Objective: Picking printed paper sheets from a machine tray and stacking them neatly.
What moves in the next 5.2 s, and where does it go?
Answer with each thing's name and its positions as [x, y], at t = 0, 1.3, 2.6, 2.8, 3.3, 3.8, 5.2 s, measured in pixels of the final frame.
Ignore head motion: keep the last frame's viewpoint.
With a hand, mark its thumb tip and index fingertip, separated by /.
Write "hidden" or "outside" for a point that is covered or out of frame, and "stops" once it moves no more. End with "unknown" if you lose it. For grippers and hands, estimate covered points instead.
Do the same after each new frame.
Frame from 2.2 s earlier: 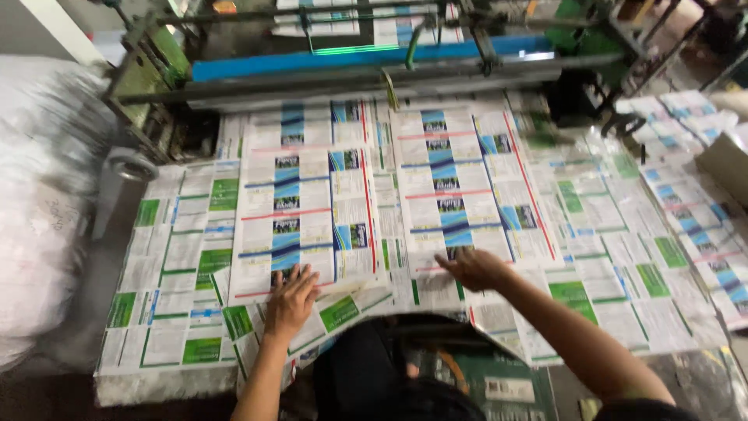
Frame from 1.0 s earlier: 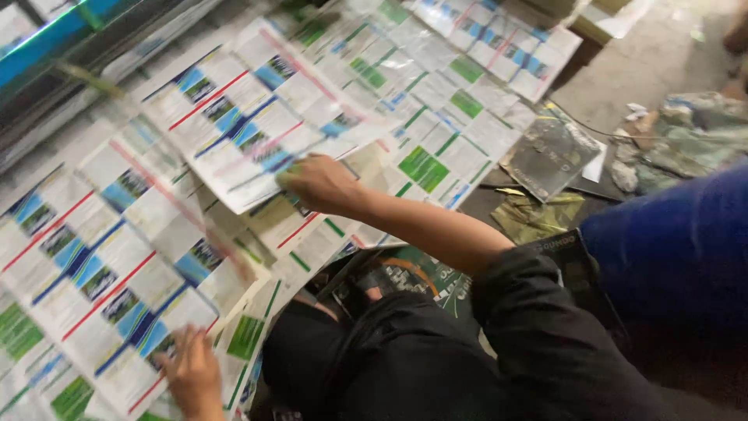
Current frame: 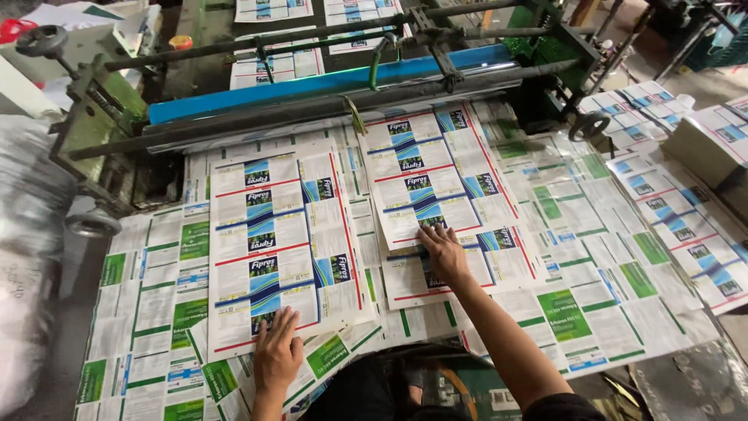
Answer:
printed Fipros sheet: [430, 173] [406, 38] [406, 38] [406, 38] [406, 38] [406, 38] hidden
printed Fipros sheet: [280, 248] [271, 210] hidden hidden [297, 71] [297, 71] hidden
printed Fipros sheet: [456, 267] [456, 267] [453, 195] [442, 197] [448, 188] [441, 171] [414, 126]
printed Fipros sheet: hidden [303, 235] [303, 235] [303, 235] [303, 235] [303, 235] [286, 190]
left hand: [294, 333]/[293, 312] [277, 282]/[286, 270] [322, 310]/[325, 291] [308, 318]/[308, 301] [306, 327]/[304, 308] [307, 335]/[306, 316] [296, 264]/[303, 249]
right hand: [435, 246]/[420, 229] [429, 245]/[426, 231] [439, 242]/[440, 240] [436, 275]/[430, 262] [442, 276]/[438, 253] [450, 240]/[435, 221] [448, 238]/[444, 226]

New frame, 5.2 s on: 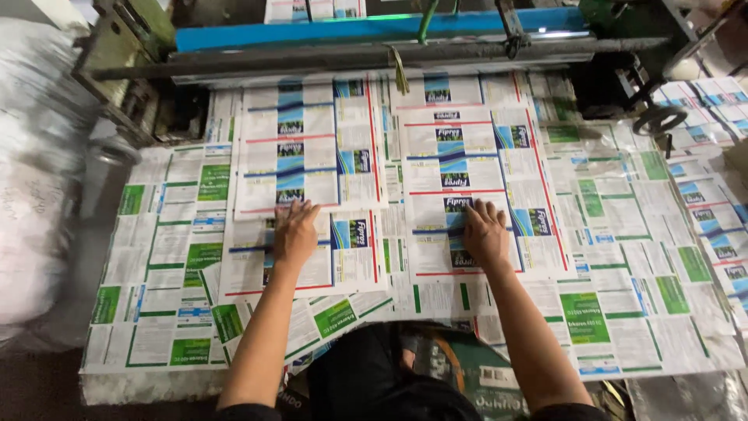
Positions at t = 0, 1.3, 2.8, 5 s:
printed Fipros sheet: [306, 143] [310, 97] [310, 97] hidden
printed Fipros sheet: [479, 193] [480, 188] [469, 136] hidden
printed Fipros sheet: [306, 251] [304, 198] [301, 200] hidden
left hand: [307, 221]/[315, 207] [318, 284]/[312, 273] [295, 280]/[304, 267] [254, 324]/[241, 296]
right hand: [469, 220]/[467, 206] [451, 274]/[447, 248] [467, 218]/[470, 193] [321, 296]/[319, 281]

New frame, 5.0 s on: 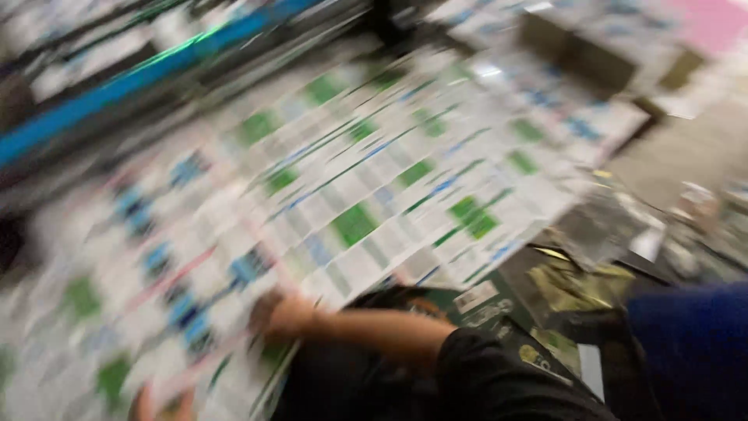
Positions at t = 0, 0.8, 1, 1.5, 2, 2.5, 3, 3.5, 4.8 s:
printed Fipros sheet: [193, 251] [78, 311] [114, 312] [261, 171] [270, 119] [211, 118] stops
printed Fipros sheet: hidden hidden [122, 265] [122, 265] [122, 265] [122, 265] [122, 265] [122, 265] [136, 281]
left hand: [207, 384]/[177, 367] [161, 402]/outside [200, 366]/[176, 363] [238, 332]/[210, 313] [243, 330]/[217, 311] [244, 327]/[220, 306] [251, 340]/[226, 321] [276, 354]/[233, 331] [246, 343]/[247, 328]
right hand: [263, 322]/[254, 310] [286, 304]/[264, 299] [364, 306]/[342, 285] [405, 206]/[384, 196] [375, 164]/[362, 153] [360, 204]/[349, 186] [349, 218]/[344, 215] [319, 327]/[298, 296] [354, 273]/[350, 252]

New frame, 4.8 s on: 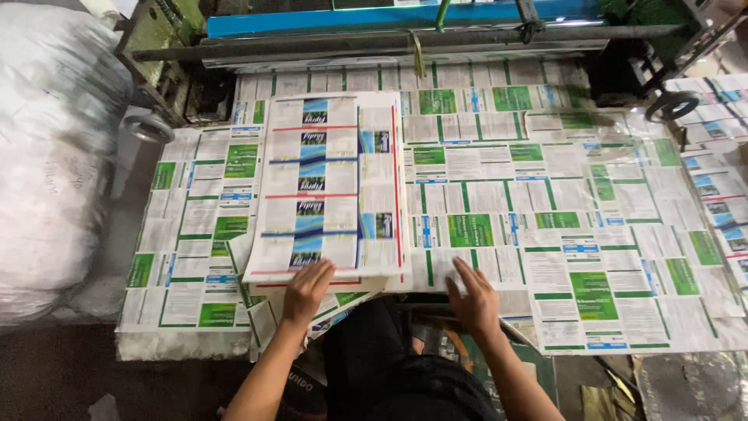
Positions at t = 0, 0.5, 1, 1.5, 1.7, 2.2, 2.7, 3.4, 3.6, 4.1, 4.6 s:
printed Fipros sheet: [327, 187] [329, 128] outside stops
printed Fipros sheet: hidden [333, 223] [333, 223] [337, 211] [361, 228] [472, 222] [501, 157] [521, 97] [502, 78] stops
printed Fipros sheet: hidden hidden hidden hidden hidden [326, 201] [326, 201] [330, 207] [332, 192] [325, 184] [324, 145]
left hand: [325, 277]/[332, 266] [326, 193]/[335, 186] [338, 268]/[336, 257] [353, 312]/[354, 307] [361, 310]/[358, 292] [363, 304]/[355, 269] [352, 290]/[348, 271] [332, 295]/[339, 281] [324, 269]/[331, 262] [329, 271]/[337, 256] [322, 225]/[335, 212]
right hand: [446, 280]/[453, 260] [414, 296]/[420, 271] [393, 288]/[383, 268] [416, 289]/[417, 285] [430, 308]/[436, 284] [495, 301]/[490, 275] [510, 243]/[493, 220] [492, 200]/[487, 174] [500, 201]/[505, 182] [497, 228]/[506, 208] [500, 224]/[507, 209]

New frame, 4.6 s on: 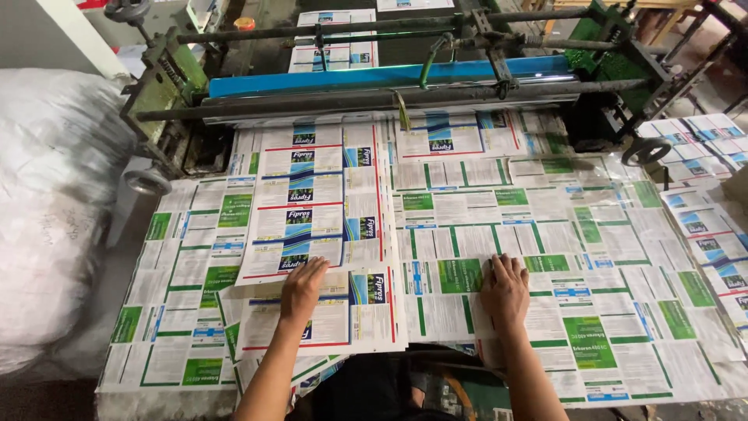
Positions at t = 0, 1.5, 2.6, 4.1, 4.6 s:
printed Fipros sheet: [316, 196] [329, 57] stops
printed Fipros sheet: [321, 310] [320, 266] [444, 228] [454, 170] [417, 50]
left hand: [314, 273]/[326, 260] [331, 360]/[332, 348] [346, 347]/[338, 318] [345, 347]/[337, 321] [308, 308]/[308, 298]
right hand: [489, 270]/[495, 255] [374, 330]/[375, 331] [524, 313]/[503, 292] [503, 238]/[503, 217] [515, 250]/[522, 230]

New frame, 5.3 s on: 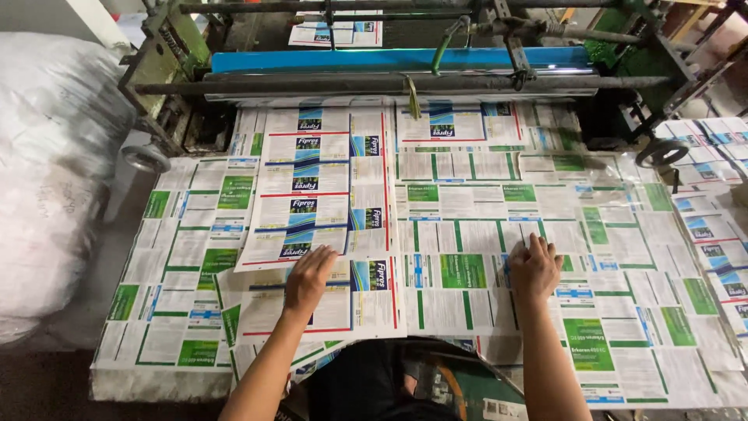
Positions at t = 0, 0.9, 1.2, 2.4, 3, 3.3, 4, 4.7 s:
printed Fipros sheet: [321, 187] [348, 34] stops
printed Fipros sheet: [321, 302] [321, 302] [321, 302] [452, 267] [460, 196] [458, 181] [448, 183] [418, 193]
left hand: [324, 263]/[334, 251] [341, 253]/[339, 232] [366, 343]/[357, 303] [342, 344]/[332, 312] [339, 342]/[329, 311] [337, 340]/[328, 312] [319, 336]/[311, 314] [364, 300]/[352, 275]
right hand: [525, 250]/[533, 233] [525, 251]/[531, 237] [516, 250]/[519, 237] [530, 357]/[516, 351] [505, 283]/[497, 268] [506, 265]/[499, 248] [487, 262]/[483, 243] [499, 183]/[517, 165]

